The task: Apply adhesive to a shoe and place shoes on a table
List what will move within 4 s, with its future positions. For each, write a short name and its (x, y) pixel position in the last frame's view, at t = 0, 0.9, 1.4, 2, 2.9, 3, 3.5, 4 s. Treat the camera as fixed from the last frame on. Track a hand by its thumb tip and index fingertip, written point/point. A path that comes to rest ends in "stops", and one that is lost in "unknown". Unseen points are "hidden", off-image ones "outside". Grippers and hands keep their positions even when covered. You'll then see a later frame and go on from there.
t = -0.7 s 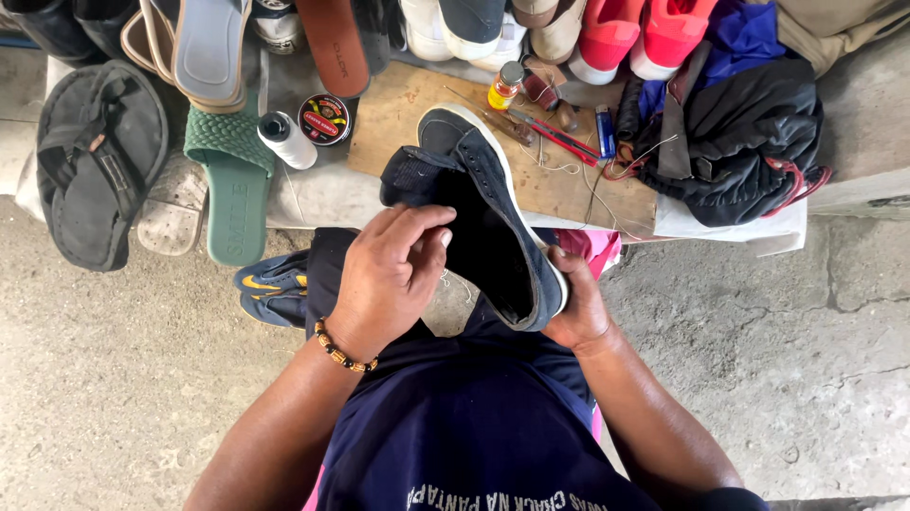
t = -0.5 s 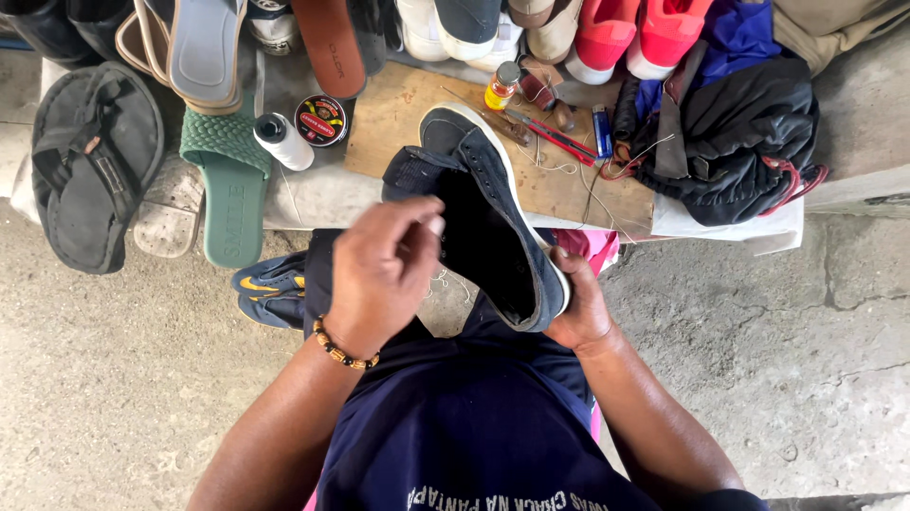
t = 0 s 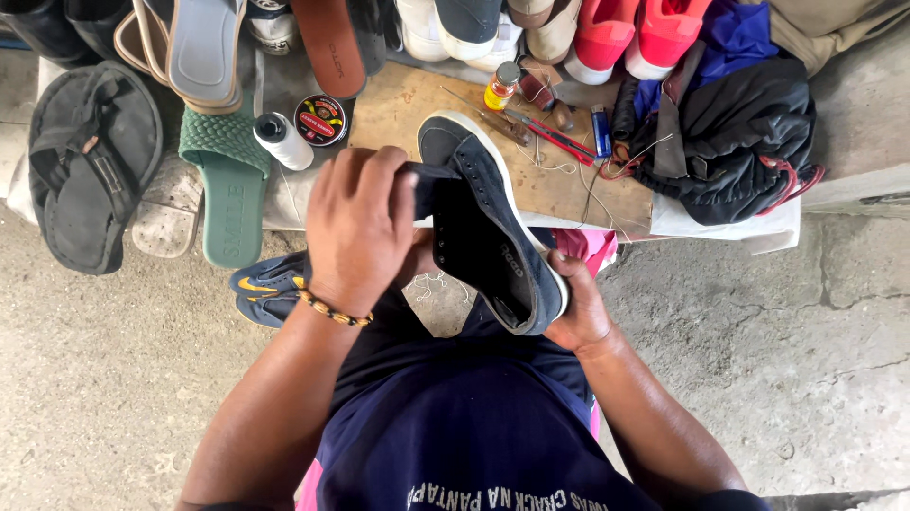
navy canvas sneaker with white sole: (492, 223) (497, 225) (506, 221) (483, 222) (511, 212) (520, 213) (487, 230) (446, 227)
left hand: (408, 170)/(404, 152) (464, 251)/(493, 242) (369, 204)/(373, 139) (487, 252)/(480, 237) (383, 231)/(392, 193) (402, 225)/(409, 189) (373, 198)/(366, 167) (460, 255)/(455, 237)
right hand: (555, 256)/(522, 253) (561, 261)/(526, 261) (574, 254)/(535, 253) (544, 250)/(513, 260) (573, 249)/(512, 269) (582, 251)/(524, 271) (542, 271)/(500, 238) (479, 313)/(482, 240)

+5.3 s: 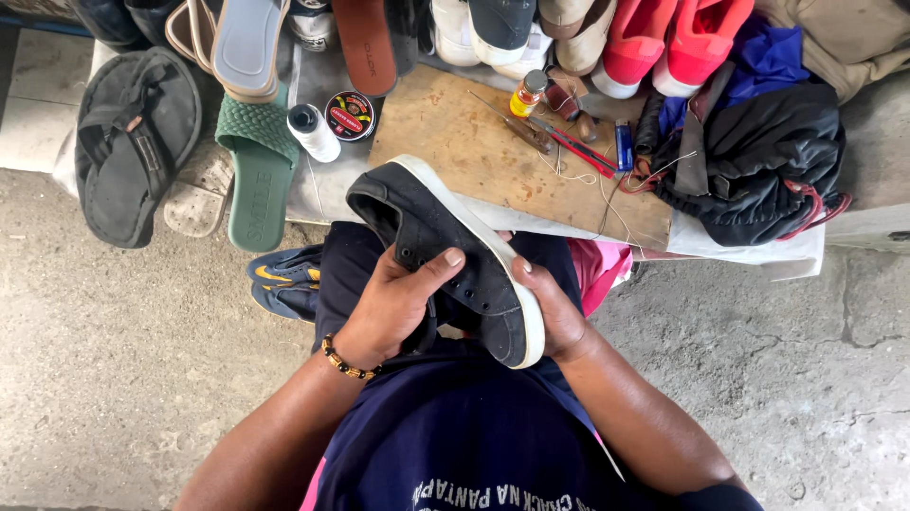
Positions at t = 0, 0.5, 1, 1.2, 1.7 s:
navy canvas sneaker with white sole: (455, 258) (444, 261) (439, 261) (442, 258) (417, 168)
left hand: (474, 254)/(486, 230) (453, 258)/(461, 238) (450, 284)/(456, 258) (460, 279)/(466, 253) (437, 199)/(434, 172)
right hand: (516, 257)/(464, 251) (496, 250)/(453, 263) (493, 260)/(466, 240) (500, 264)/(474, 228) (536, 262)/(518, 255)

